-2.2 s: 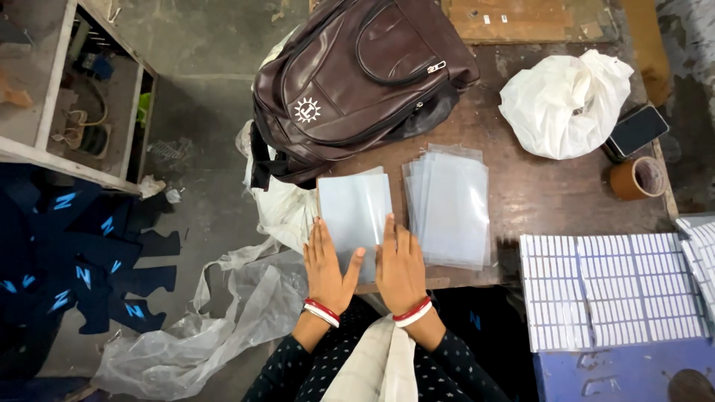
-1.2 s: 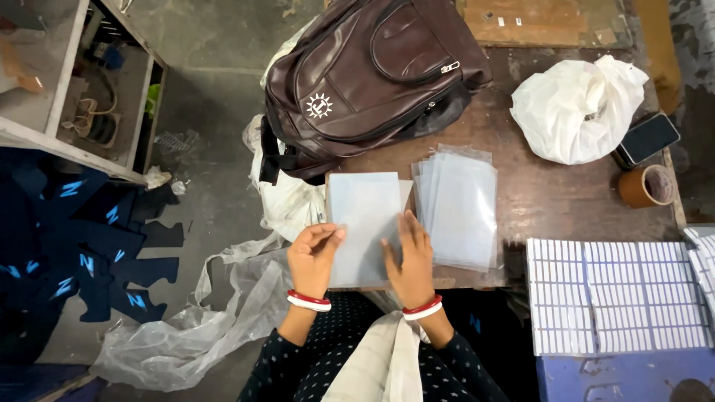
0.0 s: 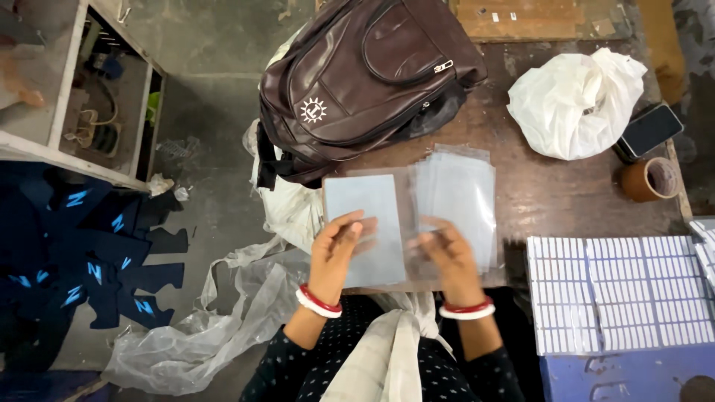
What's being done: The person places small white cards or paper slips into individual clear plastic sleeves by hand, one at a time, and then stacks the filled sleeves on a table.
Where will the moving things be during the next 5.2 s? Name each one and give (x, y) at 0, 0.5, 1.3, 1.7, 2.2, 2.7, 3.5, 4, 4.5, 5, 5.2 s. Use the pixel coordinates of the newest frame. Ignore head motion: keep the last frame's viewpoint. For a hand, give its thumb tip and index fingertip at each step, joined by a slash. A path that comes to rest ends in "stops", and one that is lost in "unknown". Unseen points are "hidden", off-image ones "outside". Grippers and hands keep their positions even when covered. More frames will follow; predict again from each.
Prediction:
clear plastic sleeve: (400, 223) (456, 211) hidden hidden hidden hidden hidden hidden hidden hidden hidden
clear plastic sleeve: hidden (363, 227) (368, 224) (367, 222) (366, 220) (371, 222) (467, 210) (463, 208) hidden hidden hidden
clear plastic sleeve: hidden hidden hidden hidden hidden (359, 226) (361, 257) hidden hidden hidden hidden
clear plastic sleeve: hidden hidden hidden hidden hidden hidden hidden (375, 230) (371, 219) (475, 202) (473, 209)
left hand: (349, 229)/(354, 216) (350, 245)/(325, 221) (351, 235)/(341, 208) (349, 228)/(348, 217) (362, 233)/(351, 238) (374, 253)/(349, 257) (369, 249)/(351, 255) (374, 236)/(367, 222) (360, 239)/(328, 213) (356, 239)/(326, 211) (361, 240)/(328, 212)
right hand: (425, 238)/(428, 217) (389, 243)/(409, 220) (388, 245)/(403, 215) (391, 240)/(408, 212) (401, 232)/(410, 206) (374, 251)/(379, 224) (495, 230)/(497, 221) (488, 218)/(496, 210) (379, 245)/(409, 213) (493, 218)/(494, 204) (480, 223)/(495, 210)

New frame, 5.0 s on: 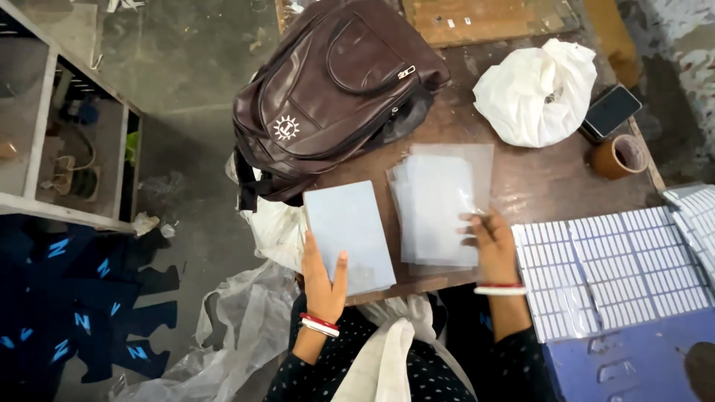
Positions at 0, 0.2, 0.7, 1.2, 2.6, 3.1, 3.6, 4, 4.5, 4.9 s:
clear plastic sleeve: (349, 238) (349, 238) (352, 235) (448, 214) hidden hidden hidden hidden hidden hidden
clear plastic sleeve: hidden hidden hidden hidden (344, 248) (442, 208) hidden hidden hidden hidden
clear plastic sleeve: hidden hidden hidden hidden hidden (347, 236) (441, 206) (440, 209) hidden hidden
clear plastic sleeve: hidden hidden hidden hidden hidden hidden (346, 236) (346, 236) (417, 205) (442, 210)
left hand: (340, 255)/(309, 231) (346, 256)/(311, 231) (345, 257)/(312, 231) (348, 258)/(307, 233) (330, 265)/(308, 235) (353, 263)/(313, 234) (346, 263)/(310, 234) (347, 260)/(307, 235) (346, 260)/(307, 234) (352, 263)/(310, 234)
right hand: (472, 218)/(472, 204) (462, 224)/(475, 210) (373, 256)/(382, 224) (469, 225)/(475, 210) (373, 270)/(369, 262) (412, 226)/(427, 207) (458, 218)/(456, 201) (366, 248)/(385, 222) (433, 225)/(431, 212) (383, 244)/(398, 221)

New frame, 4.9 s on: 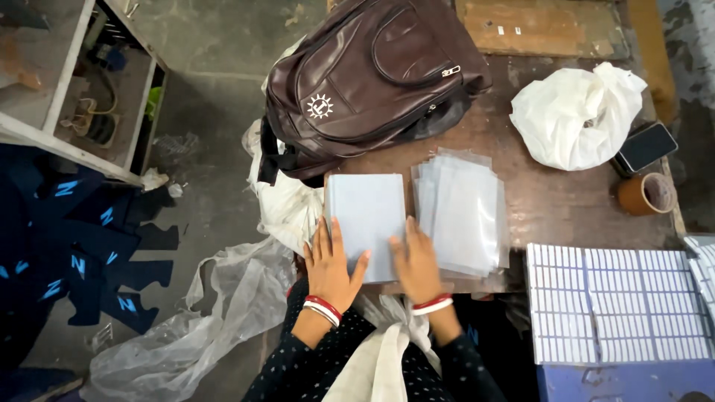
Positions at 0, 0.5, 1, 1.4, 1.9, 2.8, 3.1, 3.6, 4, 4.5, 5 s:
clear plastic sleeve: (366, 227) (366, 226) (375, 219) (377, 219) (390, 210) hidden hidden hidden hidden hidden hidden
clear plastic sleeve: hidden hidden hidden hidden (369, 229) (451, 213) (460, 220) (446, 221) hidden hidden hidden
clear plastic sleeve: hidden hidden hidden hidden hidden hidden (365, 228) (350, 217) (452, 206) (463, 225) hidden
clear plastic sleeve: hidden hidden hidden hidden hidden hidden hidden hidden (360, 228) (361, 228) (460, 221)
left hand: (368, 254)/(330, 218) (367, 253)/(331, 217) (371, 258)/(330, 217) (348, 249)/(339, 218) (345, 238)/(353, 237) (368, 247)/(366, 228) (381, 272)/(343, 208) (370, 266)/(342, 202) (375, 259)/(339, 204) (378, 255)/(347, 207) (388, 256)/(349, 212)
right hand: (400, 239)/(418, 219) (389, 251)/(391, 219) (402, 227)/(401, 218) (406, 222)/(400, 210) (428, 214)/(427, 212) (478, 223)/(482, 216) (457, 236)/(470, 220) (379, 244)/(399, 221) (476, 220)/(478, 205) (384, 243)/(398, 222) (464, 230)/(471, 215)

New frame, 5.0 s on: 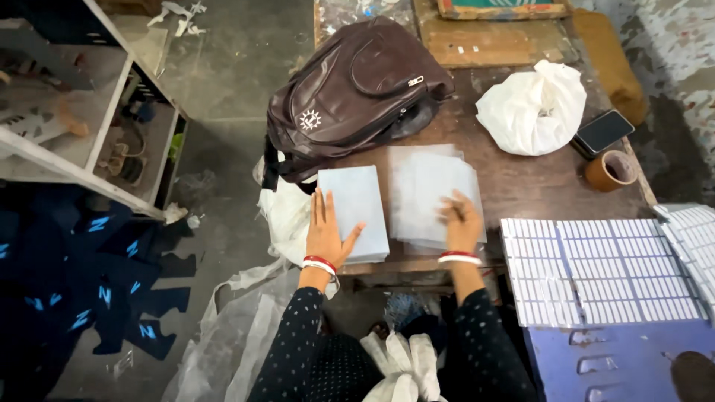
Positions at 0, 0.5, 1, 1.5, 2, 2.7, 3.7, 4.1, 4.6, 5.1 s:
clear plastic sleeve: (353, 212) (347, 207) (433, 197) (424, 195) hidden hidden hidden hidden hidden hidden
clear plastic sleeve: hidden hidden (345, 210) (338, 207) (429, 197) hidden hidden hidden hidden hidden
clear plastic sleeve: hidden hidden hidden hidden (344, 210) (429, 198) hidden hidden hidden hidden
clear plastic sleeve: hidden hidden hidden hidden hidden (343, 209) (416, 178) (430, 191) hidden hidden
clear plastic sleeve: hidden hidden hidden hidden hidden hidden (342, 207) (342, 207) (386, 187) (431, 196)
left hand: (363, 226)/(328, 191) (355, 221)/(325, 191) (346, 216)/(311, 193) (338, 216)/(310, 194) stops
right hand: (435, 207)/(440, 194) (363, 224)/(380, 201) (444, 204)/(450, 193) (362, 223)/(365, 198) (394, 215)/(406, 201) (444, 211)/(453, 198) (428, 201)/(431, 187) (382, 217)/(391, 206) (402, 202)/(401, 192) (370, 219)/(387, 204)

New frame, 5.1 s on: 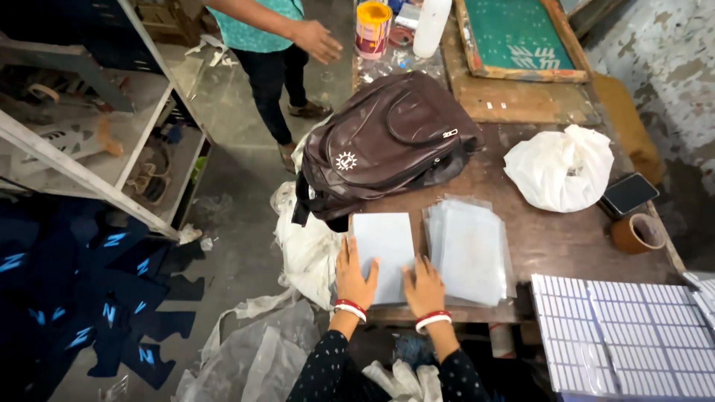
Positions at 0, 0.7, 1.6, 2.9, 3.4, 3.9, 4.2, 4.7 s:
clear plastic sleeve: (383, 257) (471, 251) (469, 256) hidden hidden hidden hidden hidden
clear plastic sleeve: hidden (385, 262) (384, 254) (465, 253) hidden hidden hidden hidden
clear plastic sleeve: hidden hidden hidden (381, 259) (386, 259) (387, 261) (466, 246) (467, 252)
clear plastic sleeve: hidden hidden hidden hidden hidden (378, 265) (384, 264) (400, 254)
left hand: (376, 260)/(351, 236) (376, 264)/(346, 241) (371, 263)/(351, 242) (367, 263)/(353, 239) (362, 262)/(358, 246) (370, 263)/(356, 254) (368, 263)/(359, 255) (371, 256)/(370, 252)
right hand: (406, 269)/(422, 255) (492, 265)/(496, 248) (422, 270)/(421, 258) (406, 284)/(421, 261) (407, 282)/(421, 262) (414, 276)/(417, 257) (481, 263)/(487, 249) (427, 267)/(430, 260)

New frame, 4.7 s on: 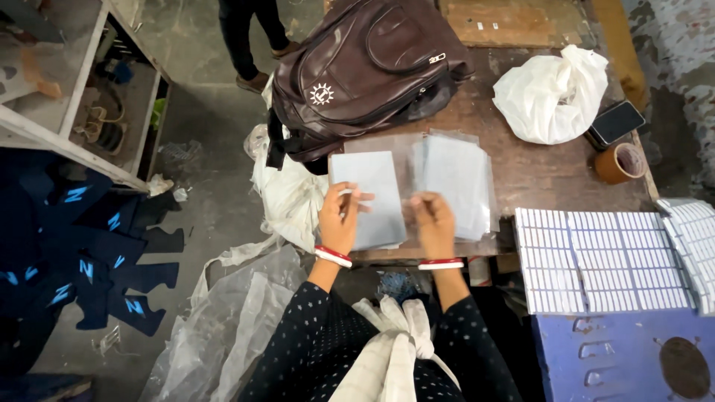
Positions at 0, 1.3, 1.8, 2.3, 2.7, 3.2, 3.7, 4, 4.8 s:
clear plastic sleeve: (385, 190) (451, 187) hidden hidden hidden hidden hidden hidden hidden
clear plastic sleeve: hidden (363, 195) (361, 196) (429, 176) (451, 186) hidden hidden hidden hidden
clear plastic sleeve: hidden hidden hidden (366, 199) (366, 199) (442, 180) (451, 190) hidden hidden
clear plastic sleeve: hidden hidden hidden hidden hidden (364, 198) (362, 198) (417, 182) hidden
clear plastic sleeve: hidden hidden hidden hidden hidden hidden hidden (365, 199) (434, 180)
left hand: (355, 192)/(354, 189) (361, 208)/(341, 184) (360, 209)/(338, 185) (359, 211)/(331, 188) (359, 210)/(334, 186) (360, 211)/(330, 186) (364, 211)/(327, 187) stops
right hand: (414, 203)/(417, 195) (374, 231)/(384, 201) (378, 231)/(387, 203) (448, 211)/(449, 194) (406, 218)/(418, 202) (458, 206)/(465, 191) (376, 225)/(401, 202) (435, 208)/(436, 196) (448, 206)/(448, 191)

